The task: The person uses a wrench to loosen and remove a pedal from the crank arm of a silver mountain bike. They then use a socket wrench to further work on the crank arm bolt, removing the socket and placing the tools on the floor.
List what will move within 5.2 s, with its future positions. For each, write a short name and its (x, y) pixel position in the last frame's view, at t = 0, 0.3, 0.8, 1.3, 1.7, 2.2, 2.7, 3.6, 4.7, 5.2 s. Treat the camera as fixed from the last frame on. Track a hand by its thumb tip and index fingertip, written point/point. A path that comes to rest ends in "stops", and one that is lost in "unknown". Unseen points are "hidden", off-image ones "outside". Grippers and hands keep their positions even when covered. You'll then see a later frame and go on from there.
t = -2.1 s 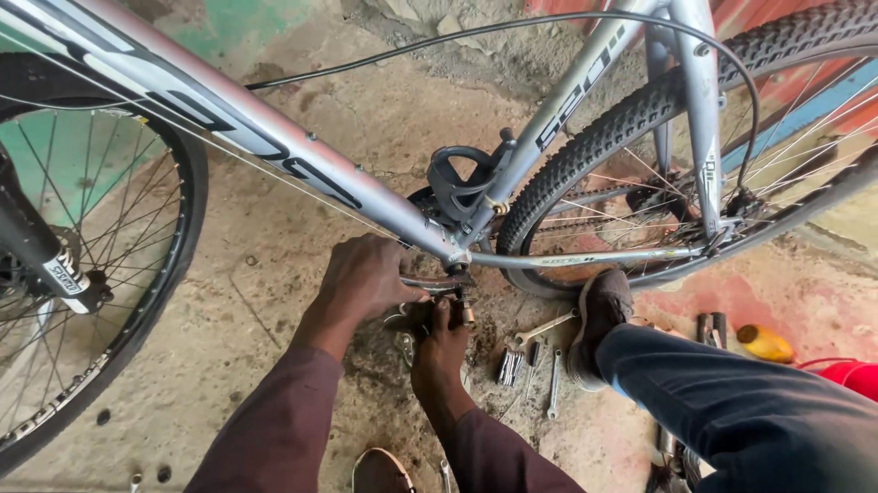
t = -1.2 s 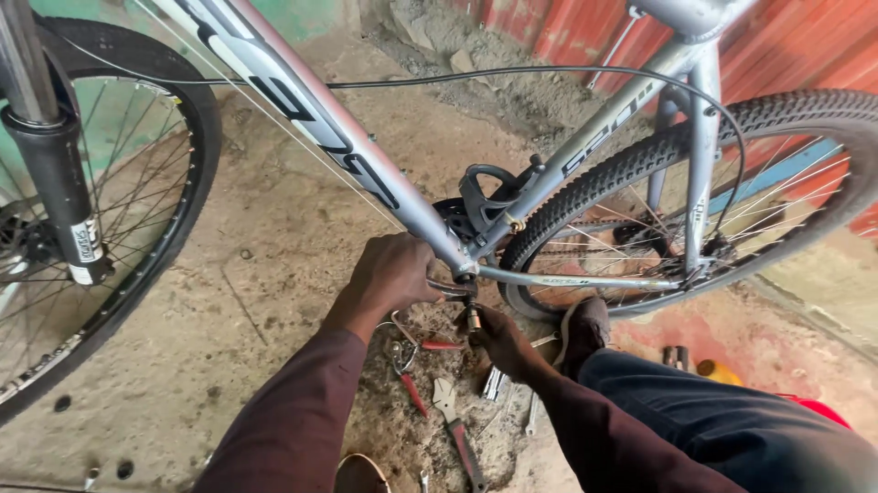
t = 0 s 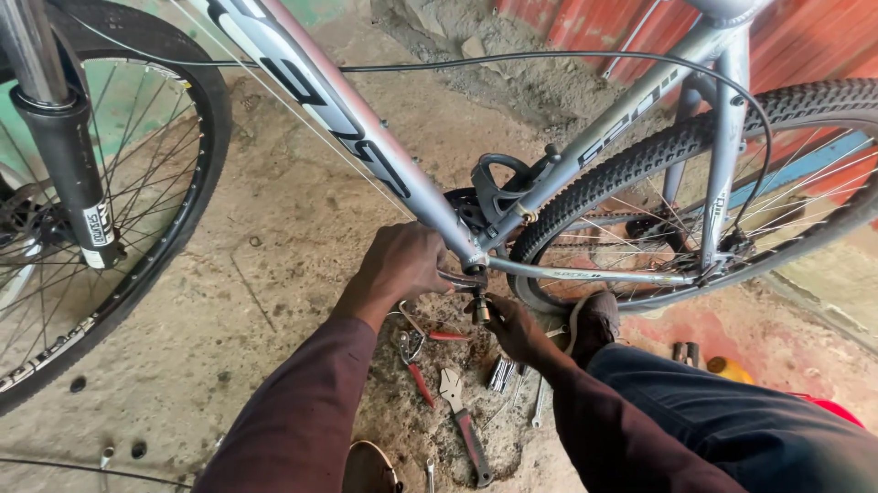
black-handled socket wrench: (483, 314) (477, 312) (480, 318) (449, 311) (508, 312) (489, 315) (461, 306) (467, 291) stops
black crank arm: (453, 279) (449, 278) (452, 283) (452, 282) (448, 288) (450, 285) (451, 286) (433, 277) (503, 264) (513, 279)
left hand: (440, 281)/(428, 275) (439, 282)/(427, 277) (440, 281)/(429, 279) (444, 287)/(427, 283) (448, 269)/(426, 277) (450, 277)/(426, 281) (452, 281)/(426, 285) (329, 202)/(356, 223) (348, 216)/(351, 220) (646, 187)/(691, 134)
right hand: (474, 320)/(473, 304) (475, 315)/(470, 302) (477, 329)/(479, 303) (469, 311)/(429, 309) (574, 279)/(553, 279) (452, 315)/(455, 316) (467, 301)/(441, 306) (480, 345)/(476, 345) (522, 216)/(510, 250) (537, 268)/(540, 265)

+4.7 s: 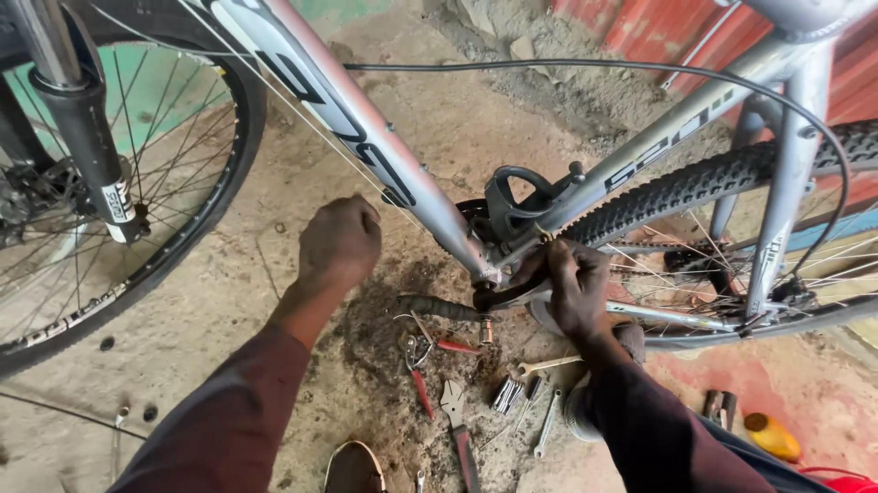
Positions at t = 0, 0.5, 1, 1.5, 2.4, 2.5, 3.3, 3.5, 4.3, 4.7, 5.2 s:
black-handled socket wrench: (444, 308) (444, 308) (444, 308) (554, 360) (503, 350) (507, 360) (495, 347) (502, 342) (501, 349) (501, 339) (528, 341)
black crank arm: (520, 286) (533, 302) (543, 315) (545, 321) (540, 318) (541, 319) (544, 319) (540, 320) (541, 321) (539, 320) (547, 320)
left hand: (370, 215)/(374, 219) (679, 233)/(741, 178) (430, 298)/(438, 305) (497, 320)/(498, 328) (494, 338)/(496, 363) (518, 342)/(486, 337) (477, 316)/(509, 332) (494, 320)/(498, 339) (502, 338)/(487, 340) (510, 329)/(490, 319) (506, 325)/(497, 335)
right hand: (545, 239)/(527, 274) (560, 295)/(565, 291) (576, 334)/(587, 321) (586, 325)/(590, 315) (588, 324)/(585, 324) (590, 324)/(587, 325) (591, 319)/(590, 327) (589, 320)/(589, 328) (588, 319)/(587, 328) (587, 317)/(585, 326) (602, 325)/(600, 318)

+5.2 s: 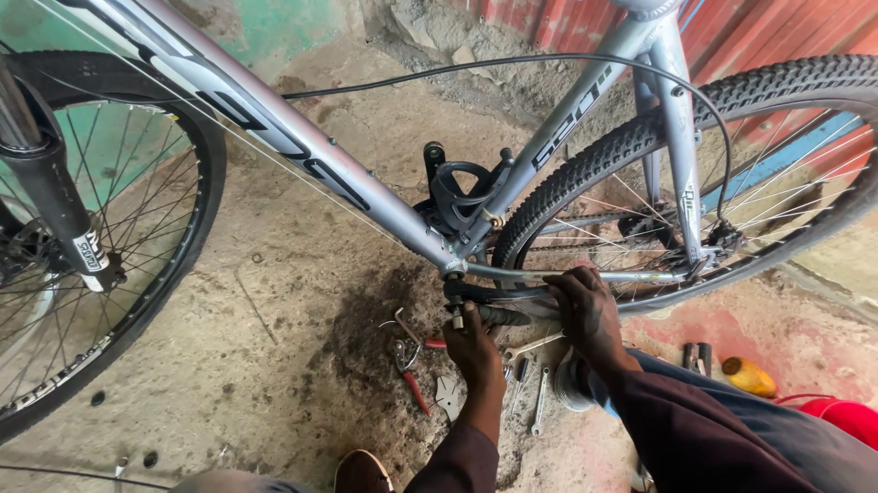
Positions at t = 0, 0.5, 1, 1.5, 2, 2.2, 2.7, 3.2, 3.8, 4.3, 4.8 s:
black-handled socket wrench: (487, 316) (494, 315) (494, 313) (474, 328) (489, 301) (469, 300) (457, 321) (462, 358) (473, 359) (498, 357) (510, 374)
black crank arm: (499, 293) (501, 297) (497, 299) (493, 310) (497, 304) (511, 339) stops
left hand: (465, 305)/(462, 319) (456, 306)/(479, 317) (482, 290)/(489, 306) (376, 327)/(397, 315) (462, 294)/(478, 315) (449, 307)/(469, 308) (462, 324)/(439, 312) (452, 348)/(460, 349) (478, 375)/(460, 335) (492, 383)/(497, 333) (512, 408)/(520, 371)
right hand: (547, 288)/(545, 282) (546, 290)/(543, 284) (534, 305)/(538, 296) (528, 324)/(531, 317) (541, 305)/(537, 308) (504, 303)/(487, 297) (486, 337)/(479, 321) (470, 362)/(461, 360) (514, 383)/(501, 391) (526, 361)/(499, 360) (556, 367)/(528, 372)

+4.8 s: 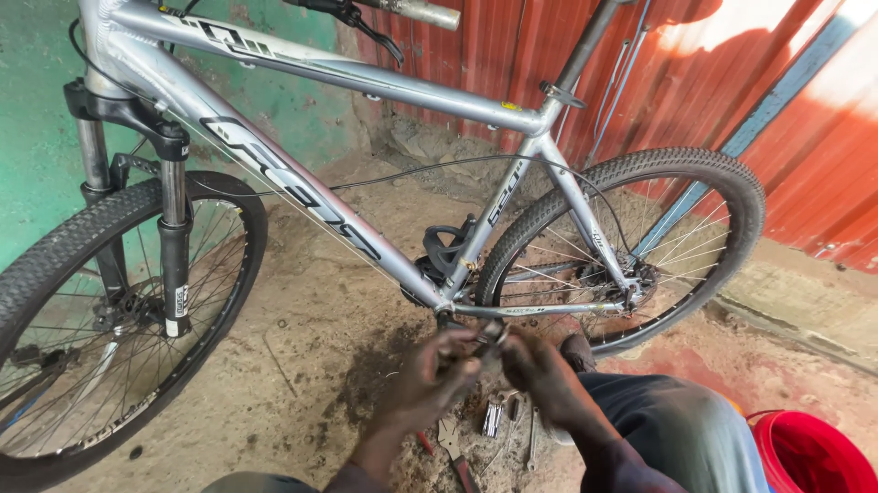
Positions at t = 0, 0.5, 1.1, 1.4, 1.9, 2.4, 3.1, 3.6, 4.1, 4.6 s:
black-handled socket wrench: (475, 353) (473, 343) (464, 368) (462, 364) (467, 380) (452, 375) (443, 399) (434, 403) (455, 388) (455, 402)
left hand: (471, 361)/(476, 341) (412, 328)/(453, 356) (449, 384)/(443, 374) (464, 374)/(452, 393) (273, 296)/(284, 294) (432, 359)/(447, 387) (417, 343)/(473, 391) (415, 336)/(463, 384) (459, 392)/(459, 375) (461, 411)/(472, 392)
right hand: (504, 345)/(490, 356) (496, 347)/(491, 366) (485, 368)/(486, 394) (481, 362)/(486, 357) (475, 396)/(471, 402) (476, 376)/(485, 409) (469, 380)/(471, 391) (459, 406)/(447, 378) (484, 367)/(485, 369) (465, 402)/(464, 414)

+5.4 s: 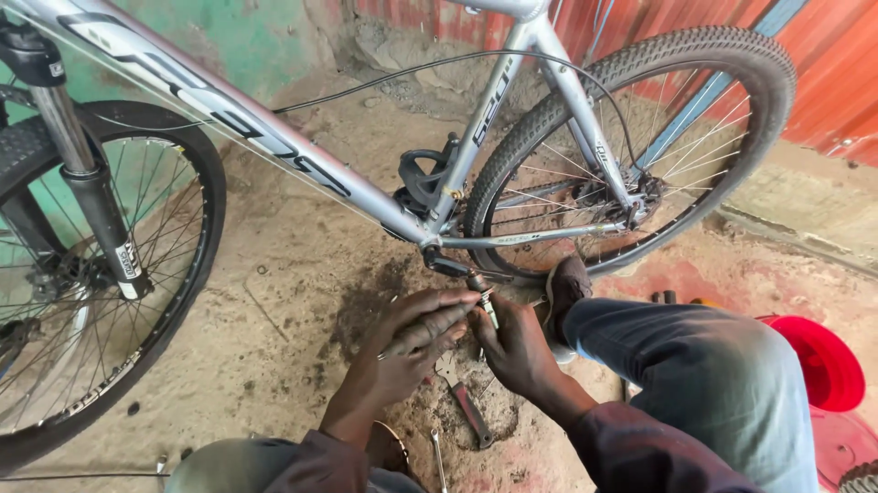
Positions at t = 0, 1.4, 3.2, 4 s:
black-handled socket wrench: (434, 325) (462, 352) (410, 306) (385, 308)
large silver open-end wrench: (536, 303) (513, 291) (497, 381) (351, 351)
left hand: (459, 335)/(470, 296) (465, 352)/(471, 370) (424, 303)/(428, 289) (400, 298)/(417, 309)
right hand: (476, 315)/(470, 317) (493, 330)/(487, 323) (520, 326)/(491, 343) (474, 319)/(456, 287)

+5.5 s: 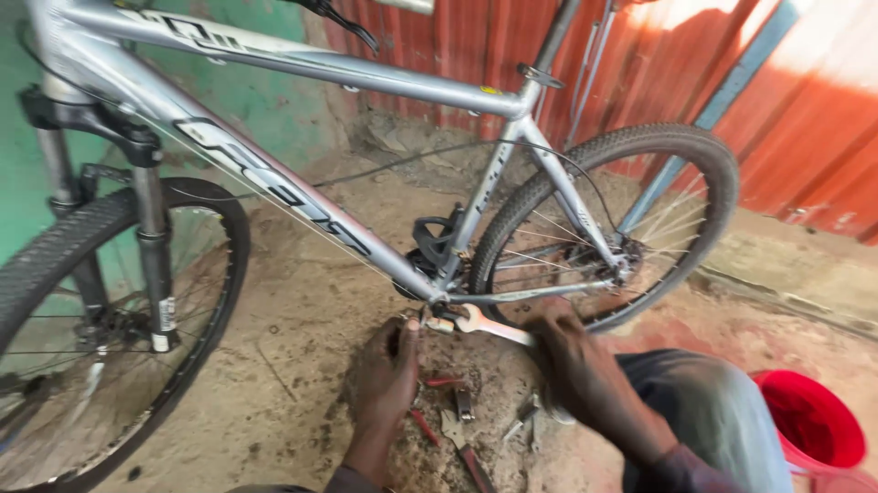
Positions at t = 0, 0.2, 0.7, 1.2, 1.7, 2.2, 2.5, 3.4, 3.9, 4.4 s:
black-handled socket wrench: (409, 334) (411, 339) (425, 350) (475, 393) (434, 345) (386, 321) (409, 338) (443, 345) (437, 364) (421, 403)
large silver open-end wrench: (499, 329) (506, 347) (487, 361) (510, 375) (455, 375) (450, 390) (470, 365) (464, 374) (503, 365) (594, 388)
left hand: (411, 321)/(418, 345) (420, 335)/(421, 332) (437, 349)/(433, 337) (480, 369)/(486, 387) (428, 334)/(447, 358) (396, 318)/(405, 314) (421, 328)/(424, 329) (446, 338)/(458, 350) (451, 355)/(442, 359) (430, 403)/(434, 422)
right hand: (535, 348)/(534, 340) (531, 379)/(511, 365) (512, 384)/(496, 400) (504, 359)/(506, 360) (457, 414)/(461, 411) (483, 415)/(487, 417) (500, 393)/(491, 406) (458, 409)/(445, 415) (525, 368)/(532, 359) (563, 393)/(551, 428)

